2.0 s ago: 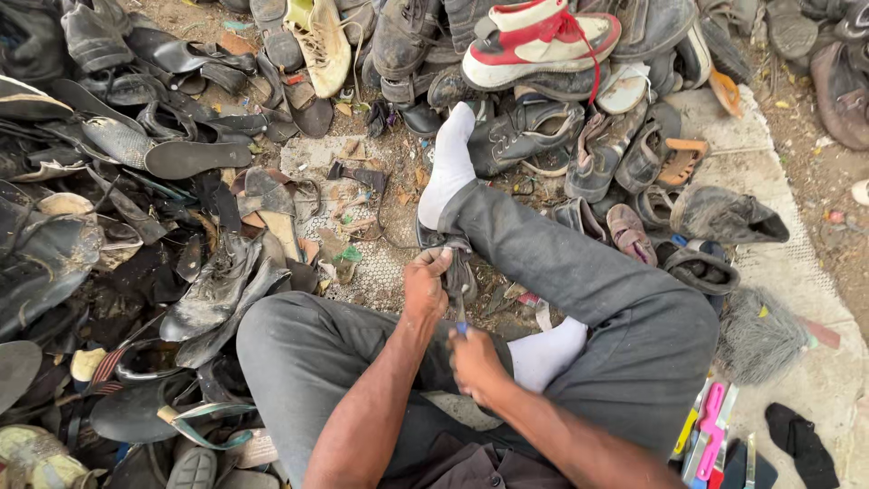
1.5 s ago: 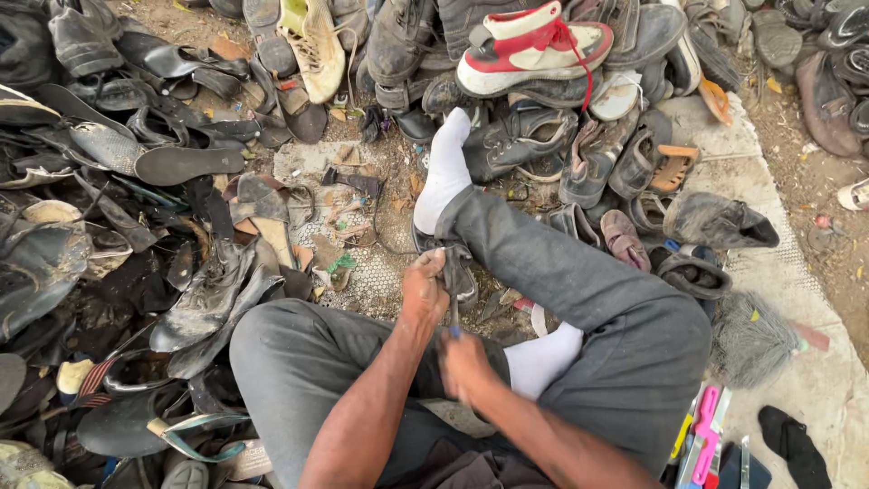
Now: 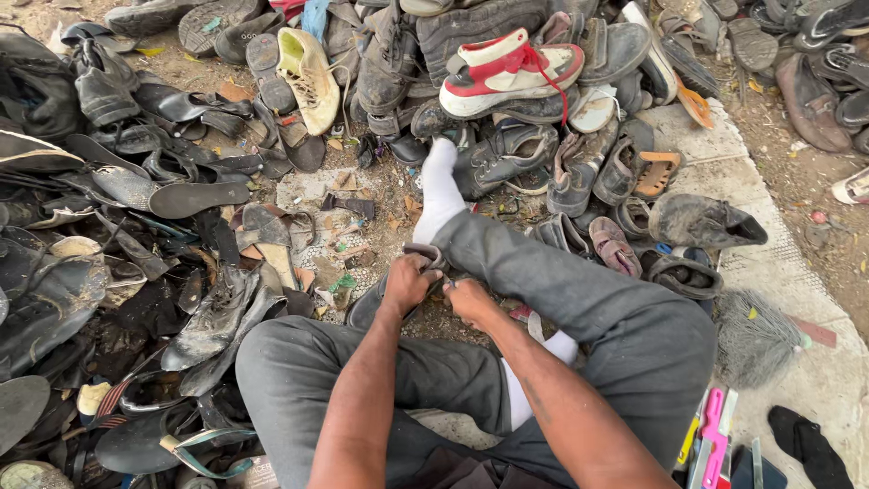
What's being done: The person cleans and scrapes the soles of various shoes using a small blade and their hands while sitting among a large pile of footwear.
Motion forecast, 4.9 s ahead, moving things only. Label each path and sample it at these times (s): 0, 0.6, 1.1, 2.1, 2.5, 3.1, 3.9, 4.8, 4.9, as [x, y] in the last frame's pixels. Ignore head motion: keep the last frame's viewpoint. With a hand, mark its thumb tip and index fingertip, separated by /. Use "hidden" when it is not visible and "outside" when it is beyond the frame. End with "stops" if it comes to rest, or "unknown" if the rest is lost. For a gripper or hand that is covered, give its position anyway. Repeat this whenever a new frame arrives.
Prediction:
blue-handled knife: [447, 283] [434, 312] [448, 291] [435, 341] [454, 335] [460, 350] [479, 360] [455, 345] [458, 356]
dark brown shoe (upper): [396, 283] [390, 275] [409, 277] [410, 277] [417, 261] [423, 263] [437, 273] stops
left hand: [441, 275]/[432, 269] [431, 261]/[423, 256] [430, 248]/[426, 249] [409, 241]/[412, 241] [443, 287]/[415, 254] [448, 265]/[422, 254] [431, 245]/[419, 256] [412, 244]/[426, 258] [410, 245]/[426, 259]
right hand: [444, 285]/[452, 302] [431, 319]/[434, 329] [452, 300]/[450, 317] [438, 354]/[444, 373] [458, 339]/[458, 347] [461, 353]/[467, 361] [478, 388]/[472, 386] [456, 365]/[450, 358] [453, 371]/[453, 381]

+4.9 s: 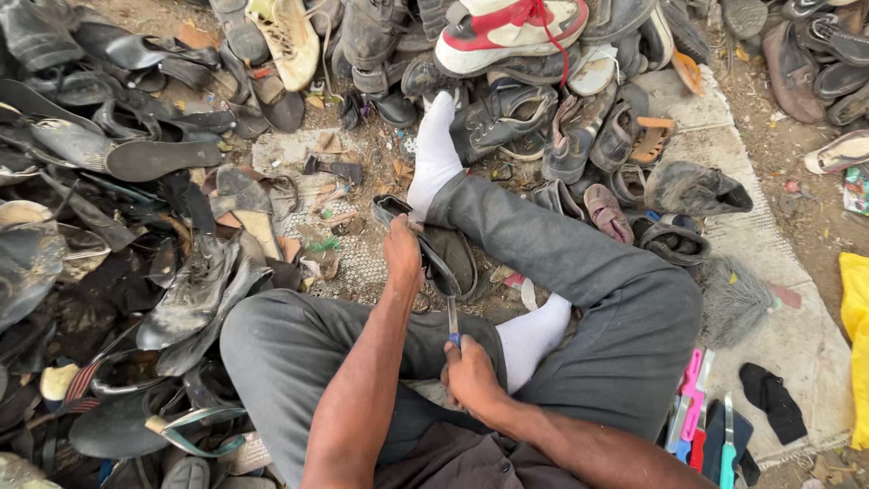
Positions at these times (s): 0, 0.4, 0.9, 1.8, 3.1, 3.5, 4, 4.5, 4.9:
blue-handled knife: [454, 331] [439, 324] [445, 320] [410, 235] hidden [436, 289] [483, 258] [460, 284] [458, 269]
dark brown shoe (upper): [429, 250] [423, 249] [393, 258] [393, 270] [386, 282] [374, 283] [347, 262] [402, 258] [331, 238]
dark worn shoe sole: hidden [455, 260] [424, 253] stops
left hand: [402, 219]/[418, 233] [393, 221]/[408, 225] [375, 236]/[372, 246] [405, 236]/[394, 235] [387, 252]/[376, 252] [384, 255]/[371, 260] [330, 237]/[315, 246] [459, 259]/[404, 223] [333, 247]/[360, 213]
right hand: [449, 347]/[449, 357] [430, 336]/[426, 342] [448, 340]/[445, 350] [417, 231]/[423, 238] [435, 287]/[440, 291] [441, 294]/[446, 299] [503, 277]/[498, 268] [460, 287]/[460, 286] [466, 284]/[466, 278]

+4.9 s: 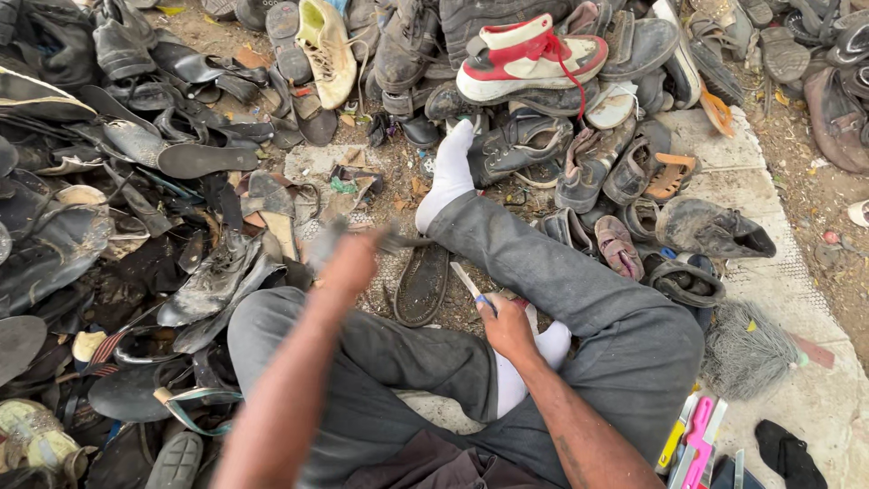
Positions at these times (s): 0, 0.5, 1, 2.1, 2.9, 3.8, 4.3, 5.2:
blue-handled knife: [474, 289] [435, 279] [505, 306] [740, 237] [687, 233] [488, 291] [465, 286] [422, 276]
dark worn shoe sole: [422, 284] [433, 282] [492, 310] hidden hidden hidden hidden hidden
dusty grey-black shoe: [713, 228] [713, 228] [713, 228] [731, 234] [693, 241] [386, 266] [408, 254] [402, 260]
left hand: [356, 253]/[385, 224] [343, 243]/[356, 219] [371, 247]/[376, 228] [417, 272]/[407, 261] [418, 275]/[409, 260] [375, 264]/[378, 267] [416, 267]/[384, 254] [400, 282]/[395, 283]
right hand: [479, 305]/[481, 299] [421, 306]/[442, 308] [494, 339]/[505, 342] [733, 248]/[749, 242] [713, 257]/[713, 254] [470, 307]/[483, 322] [468, 303]/[476, 314] [433, 295]/[440, 291]

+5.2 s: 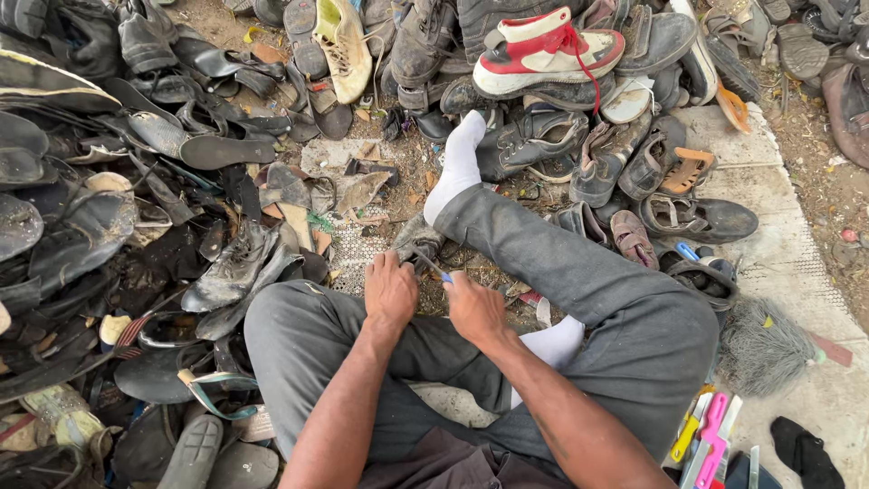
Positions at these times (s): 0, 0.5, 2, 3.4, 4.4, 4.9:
blue-handled knife: [436, 268] [442, 283] [423, 276] [462, 281] [452, 288] [460, 329]
dusty grey-black shoe: [415, 251] [418, 252] [412, 249] [426, 247] [431, 245] [433, 256]
left hand: [414, 273]/[408, 274] [420, 277]/[416, 279] [406, 261]/[401, 261] [434, 269]/[425, 274] [434, 264]/[427, 263] [447, 265]/[437, 259]
right hand: [446, 286]/[453, 282] [451, 300]/[458, 301] [432, 288]/[437, 292] [471, 294]/[476, 301] [450, 293]/[452, 300] [459, 330]/[461, 334]

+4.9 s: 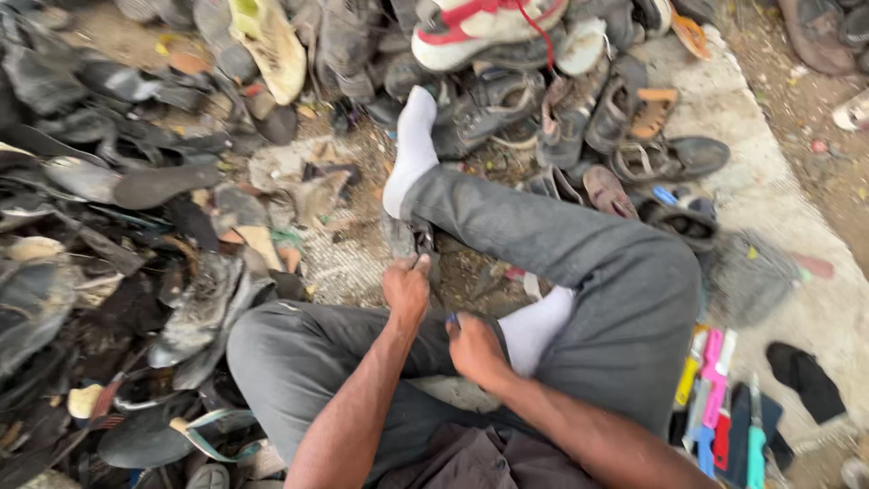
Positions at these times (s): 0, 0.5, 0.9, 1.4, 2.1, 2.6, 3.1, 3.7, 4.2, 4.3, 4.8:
blue-handled knife: [451, 319] [446, 304] [450, 300] [440, 336] [453, 303] [471, 278] [463, 291] [469, 300] [468, 303] [465, 302] [483, 300]
dusty grey-black shoe: [410, 250] [417, 260] [423, 256] [426, 255] [415, 257] [413, 256] [419, 258] [431, 256] [431, 256] [431, 256] [403, 248]
brown insole: hidden hidden hidden hidden hidden hidden hidden [418, 265] [111, 171] [114, 168] [125, 156]
left hand: [426, 257]/[415, 252] [435, 260]/[435, 264] [438, 256]/[444, 256] [431, 251]/[434, 254] [404, 324]/[413, 309] [435, 283]/[429, 279] [443, 299]/[425, 282] [409, 281]/[411, 278] [310, 273]/[303, 238] [389, 282]/[399, 257] [440, 298]/[437, 295]
right hand: [450, 321]/[453, 324] [440, 309]/[444, 311] [450, 313]/[450, 312] [442, 340]/[443, 333] [461, 320]/[471, 321] [474, 299]/[487, 301] [466, 295]/[474, 302] [467, 305]/[474, 309] [463, 308]/[475, 313] [463, 306]/[473, 308] [481, 299]/[490, 301]

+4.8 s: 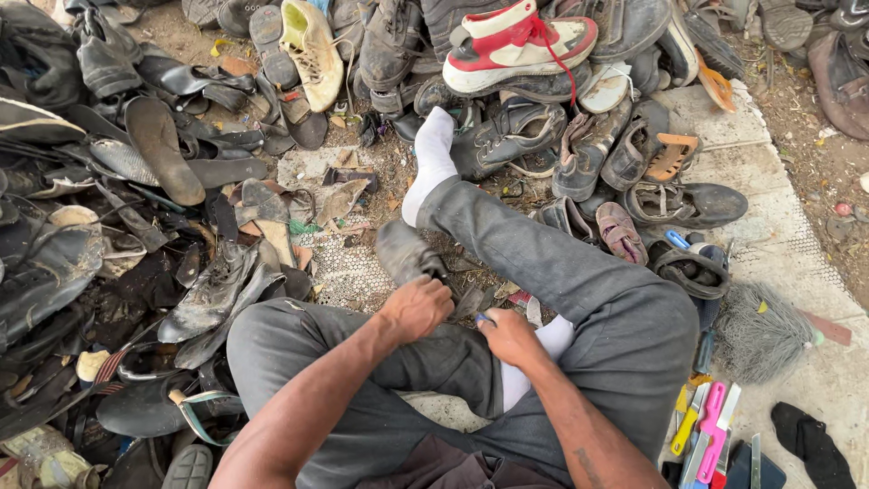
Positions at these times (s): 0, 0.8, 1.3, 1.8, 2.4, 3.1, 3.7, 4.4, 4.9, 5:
blue-handled knife: [483, 319] [455, 275] [448, 270] [451, 294] [442, 293] [448, 283] [441, 298] [430, 296] [424, 321] [426, 314]
dusty grey-black shoe: [411, 261] [377, 258] [374, 258] [374, 262] [375, 263] [418, 259] [408, 246] [396, 243] [393, 246] [400, 254]
left hand: [441, 312]/[438, 309] [444, 258]/[437, 250] [441, 253]/[436, 243] [440, 249]/[431, 241] [439, 245]/[430, 237] [433, 262]/[427, 247] [425, 252]/[419, 244] [416, 244]/[409, 225] [410, 235]/[404, 224] [417, 236]/[408, 228]
right hand: [481, 318]/[490, 322] [458, 284]/[464, 291] [451, 278]/[459, 288] [452, 294]/[457, 310] [440, 291]/[443, 304] [453, 291]/[451, 299] [442, 301]/[448, 308] [428, 300]/[436, 308] [425, 324]/[432, 331] [430, 325]/[439, 331]

